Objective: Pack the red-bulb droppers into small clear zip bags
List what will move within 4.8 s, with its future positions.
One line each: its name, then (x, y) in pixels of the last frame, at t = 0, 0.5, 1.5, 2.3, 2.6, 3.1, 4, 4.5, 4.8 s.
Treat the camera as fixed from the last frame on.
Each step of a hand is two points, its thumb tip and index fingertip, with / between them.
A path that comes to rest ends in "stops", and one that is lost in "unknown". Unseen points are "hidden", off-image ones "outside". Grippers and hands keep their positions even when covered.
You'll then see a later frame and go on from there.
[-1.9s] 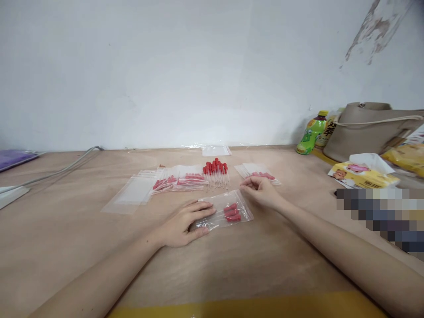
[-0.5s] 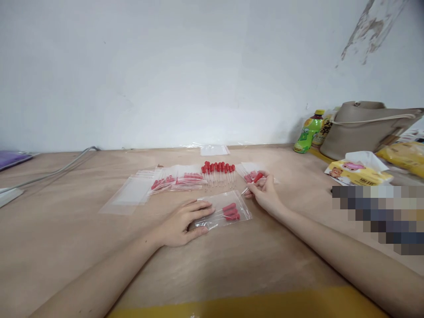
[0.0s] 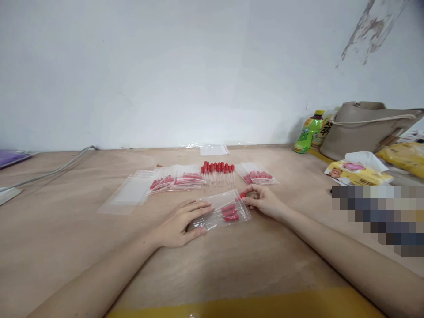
red-bulb dropper: (237, 199) (224, 205) (220, 206) (220, 206) hidden hidden hidden hidden hidden
red-bulb dropper: hidden hidden hidden (250, 183) (236, 193) (226, 201) hidden hidden hidden

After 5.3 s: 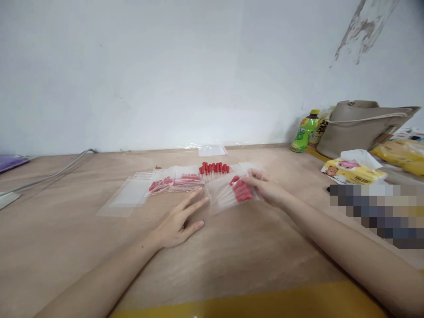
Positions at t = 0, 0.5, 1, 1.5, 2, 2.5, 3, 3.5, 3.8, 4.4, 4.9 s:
clear zip bag: (230, 192) (245, 170) (248, 171) stops
clear zip bag: (119, 199) (119, 199) (115, 202) (119, 198) (137, 166) (205, 210) (205, 210) (205, 211) (205, 212) (214, 215) (214, 215)
red-bulb dropper: hidden hidden hidden hidden (242, 167) (243, 191) (234, 196) (223, 210) (218, 211) (221, 212) (222, 217)
left hand: (201, 223)/(210, 201) (195, 210)/(199, 195) (151, 187)/(143, 182) (141, 195)/(137, 198) (148, 177)/(148, 170) (205, 227)/(212, 209) (206, 227)/(212, 204) unknown
right hand: (238, 182)/(236, 184) (244, 175)/(250, 172) (255, 173)/(265, 168) (234, 176)/(234, 171) (238, 173)/(249, 153) (239, 190)/(248, 175) (234, 194)/(237, 189) (225, 214)/(223, 211) (224, 206)/(224, 208) (227, 208)/(232, 206) (229, 222)/(228, 216)

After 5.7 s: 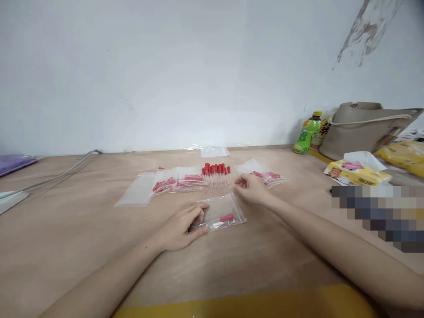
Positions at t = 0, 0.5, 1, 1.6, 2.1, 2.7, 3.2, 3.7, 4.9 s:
red-bulb dropper: hidden hidden (233, 174) (246, 189) (241, 200) (235, 207) (222, 214) stops
left hand: (207, 229)/(200, 226) (207, 229)/(216, 216) (207, 229)/(217, 219) unknown
right hand: (236, 187)/(237, 186) (226, 176)/(225, 175) (230, 175)/(229, 173) (242, 190)/(250, 176) (245, 194)/(248, 191) (241, 207)/(239, 204) (235, 206)/(232, 212) (231, 205)/(237, 208) (228, 179)/(227, 176)

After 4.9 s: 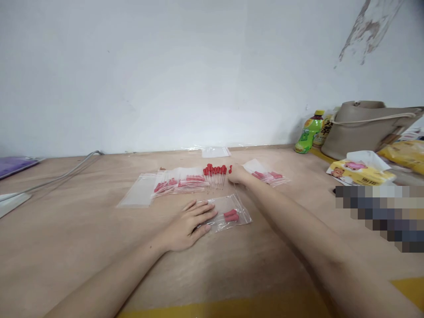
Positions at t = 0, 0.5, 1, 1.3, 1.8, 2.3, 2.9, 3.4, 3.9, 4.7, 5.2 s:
red-bulb dropper: (230, 174) (250, 171) (258, 187) (244, 197) (229, 209) (224, 213) (224, 213) (224, 213) (224, 213) (224, 213) hidden
red-bulb dropper: hidden (224, 191) (224, 191) (224, 191) (224, 191) (224, 190) (255, 175) (246, 194) (241, 199) (239, 207) (223, 208)
right hand: (230, 179)/(228, 176) (246, 172)/(254, 158) (254, 183)/(260, 174) (250, 192)/(250, 189) (239, 205)/(237, 205) (234, 188)/(236, 188) (251, 174)/(257, 159) (252, 186)/(254, 187) (246, 196)/(249, 192) (246, 210)/(245, 206) (237, 200)/(234, 196)

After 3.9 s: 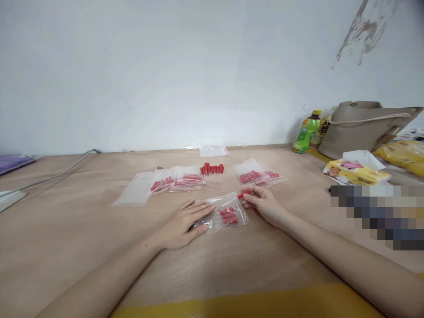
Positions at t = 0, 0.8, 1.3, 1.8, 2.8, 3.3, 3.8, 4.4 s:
red-bulb dropper: (237, 198) (235, 206) (219, 207) (219, 208) (219, 208) (219, 208) hidden hidden
red-bulb dropper: hidden hidden hidden hidden (253, 176) (261, 183) (237, 198) (227, 203)
right hand: (242, 195)/(245, 191) (242, 209)/(241, 205) (234, 199)/(231, 195) (243, 184)/(248, 174) (250, 172)/(258, 164) (259, 179)/(270, 174) (243, 196)/(246, 192) (237, 202)/(230, 202)

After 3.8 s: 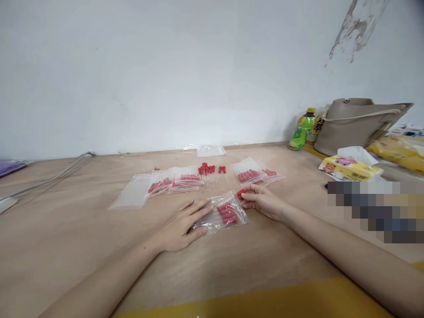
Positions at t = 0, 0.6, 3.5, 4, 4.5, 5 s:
clear zip bag: (220, 212) (220, 212) (244, 171) stops
clear zip bag: (130, 193) (130, 193) (152, 162) (221, 216) (223, 214) (221, 213)
red-bulb dropper: (235, 197) (226, 202) hidden hidden hidden hidden
red-bulb dropper: hidden hidden (222, 173) (250, 180) (247, 191) (239, 209)
left hand: (207, 229)/(215, 207) (207, 228)/(216, 206) (141, 174)/(139, 164) (211, 232)/(216, 209) (210, 226)/(215, 207) (212, 227)/(215, 207)
right hand: (242, 195)/(244, 191) (235, 201)/(229, 201) (225, 173)/(227, 168) (248, 184)/(255, 168) (245, 190)/(254, 182) (244, 212)/(249, 206)

